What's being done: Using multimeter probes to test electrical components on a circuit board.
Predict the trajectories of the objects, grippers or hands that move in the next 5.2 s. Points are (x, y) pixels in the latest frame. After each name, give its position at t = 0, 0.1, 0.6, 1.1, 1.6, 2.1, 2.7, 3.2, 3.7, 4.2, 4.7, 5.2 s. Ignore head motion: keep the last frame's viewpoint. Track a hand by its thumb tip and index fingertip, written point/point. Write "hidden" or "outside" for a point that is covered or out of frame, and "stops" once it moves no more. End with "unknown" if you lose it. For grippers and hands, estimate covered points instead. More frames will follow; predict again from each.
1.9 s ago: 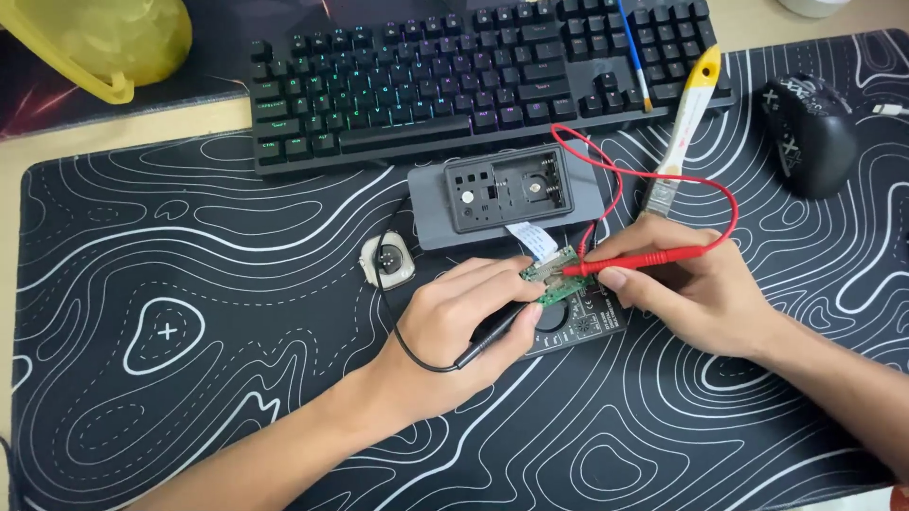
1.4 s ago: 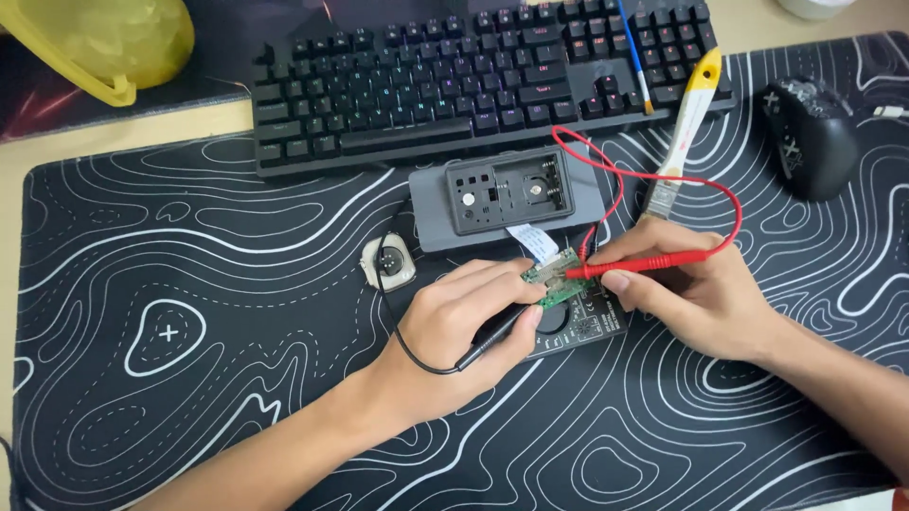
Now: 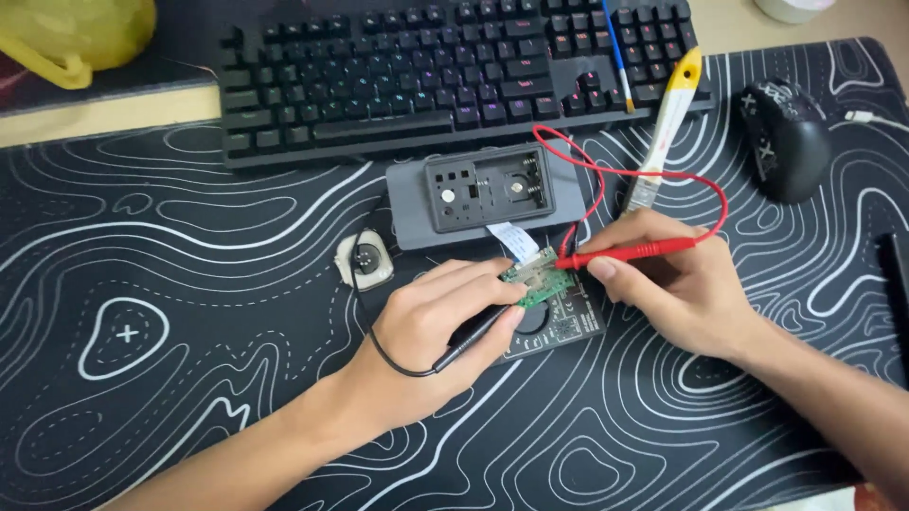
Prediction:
red multimeter probe: (626, 253) (622, 256) (622, 256) (621, 256) (730, 201) (782, 114) (777, 122) (768, 119) stops
black computer mouse: (787, 141) (787, 141) (787, 141) (787, 141) (787, 141) (782, 133) (769, 137) stops
right hand: (595, 264)/(585, 253) (593, 269)/(583, 256) (594, 268)/(582, 260) (593, 268)/(581, 258) (710, 221)/(680, 233) (759, 132)/(789, 122) (745, 138)/(785, 139) (738, 134)/(778, 144) (740, 135)/(776, 138) (742, 133)/(783, 141) (751, 136)/(779, 139) (749, 135)/(782, 148)

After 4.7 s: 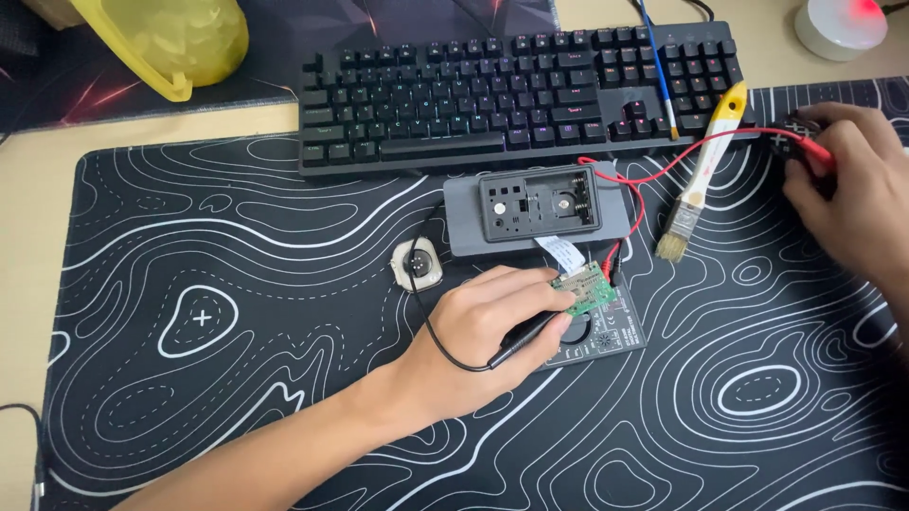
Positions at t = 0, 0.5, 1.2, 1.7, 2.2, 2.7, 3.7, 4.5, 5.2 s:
red multimeter probe: (817, 150) (814, 152) (814, 154) (729, 232) (671, 281) (668, 268) (671, 257) (655, 253) (672, 266)
right hand: (794, 166)/(823, 170) (791, 165)/(826, 178) (802, 169)/(828, 180) (719, 265)/(702, 286) (643, 297)/(619, 281) (646, 282)/(629, 267) (651, 269)/(632, 260) (609, 274)/(610, 261) (626, 280)/(611, 266)

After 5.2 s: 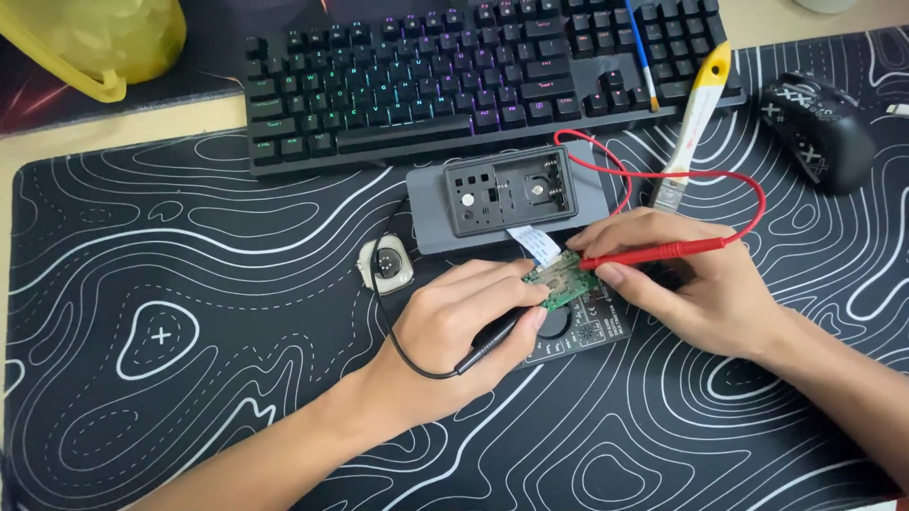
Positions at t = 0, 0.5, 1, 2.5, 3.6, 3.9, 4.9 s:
red multimeter probe: (653, 253) (652, 252) (652, 250) (651, 257) (628, 265) (624, 264) (633, 259)
left hand: (539, 314)/(541, 302) (540, 315)/(542, 303) (539, 315)/(541, 300) (542, 315)/(545, 299) (543, 313)/(545, 301) (544, 313)/(546, 299) (541, 316)/(534, 272)
right hand: (606, 270)/(590, 256) (605, 272)/(590, 255) (606, 272)/(592, 251) (601, 272)/(590, 257) (587, 284)/(581, 265) (593, 279)/(579, 264) (603, 274)/(584, 262)

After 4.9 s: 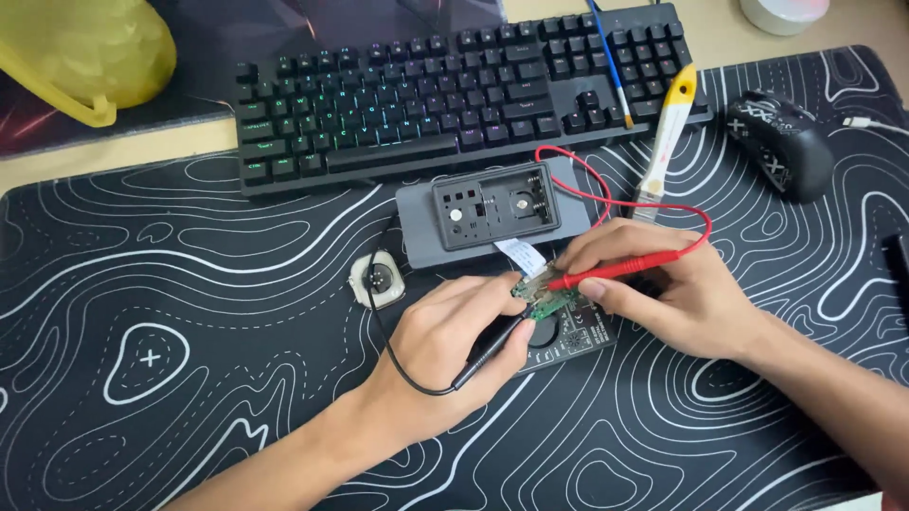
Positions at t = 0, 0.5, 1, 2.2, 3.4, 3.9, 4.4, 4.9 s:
left hand: (529, 326)/(520, 285) (526, 324)/(521, 317) stops

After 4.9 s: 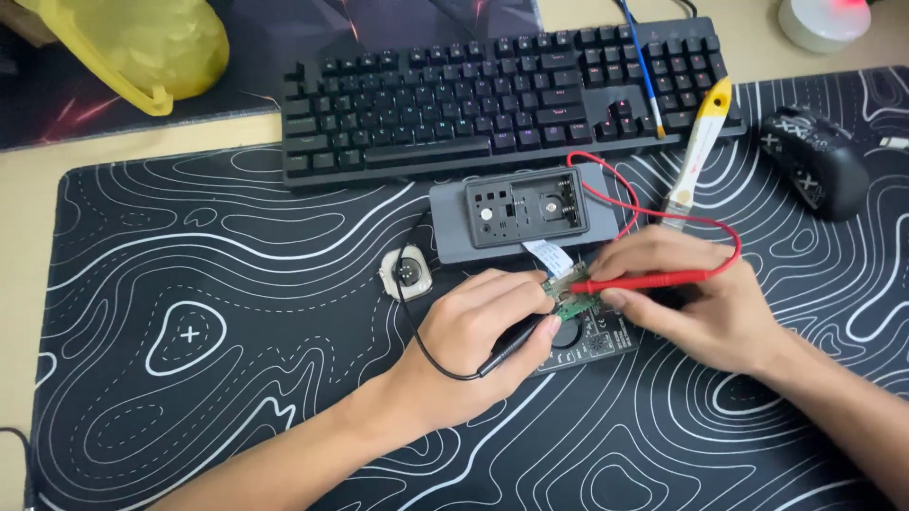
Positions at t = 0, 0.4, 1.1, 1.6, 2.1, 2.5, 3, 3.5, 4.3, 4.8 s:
red multimeter probe: (641, 281) (645, 279) (660, 265) (646, 280) (638, 280) (638, 280) (657, 267) (648, 265) (650, 264) (647, 272)
right hand: (605, 298)/(596, 280) (609, 293)/(602, 278) (625, 280)/(617, 265) (612, 292)/(602, 277) (607, 296)/(596, 277) (607, 295)/(597, 280) (622, 280)/(614, 268) (618, 283)/(603, 269) stops

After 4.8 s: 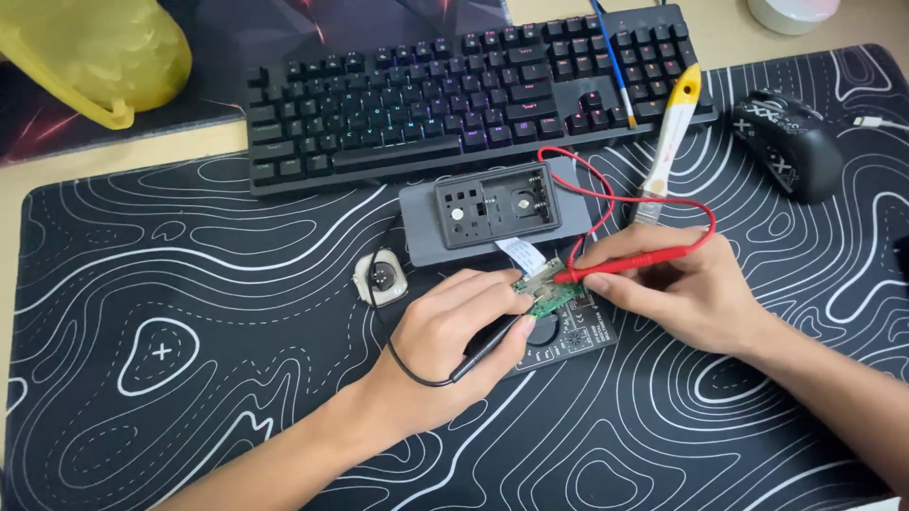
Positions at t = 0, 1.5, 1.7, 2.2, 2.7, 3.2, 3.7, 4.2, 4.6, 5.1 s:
red multimeter probe: (622, 264) (618, 260) (611, 263) (608, 268) (604, 266) (604, 268) (623, 255) (637, 242) (644, 237) (631, 239)
right hand: (593, 282)/(578, 265) (588, 279)/(577, 259) (585, 284)/(570, 260) (580, 288)/(560, 269) (578, 283)/(559, 270) (575, 288)/(559, 271) (594, 270)/(579, 259) (605, 259)/(596, 255) (612, 252)/(603, 247) (601, 255)/(589, 249)

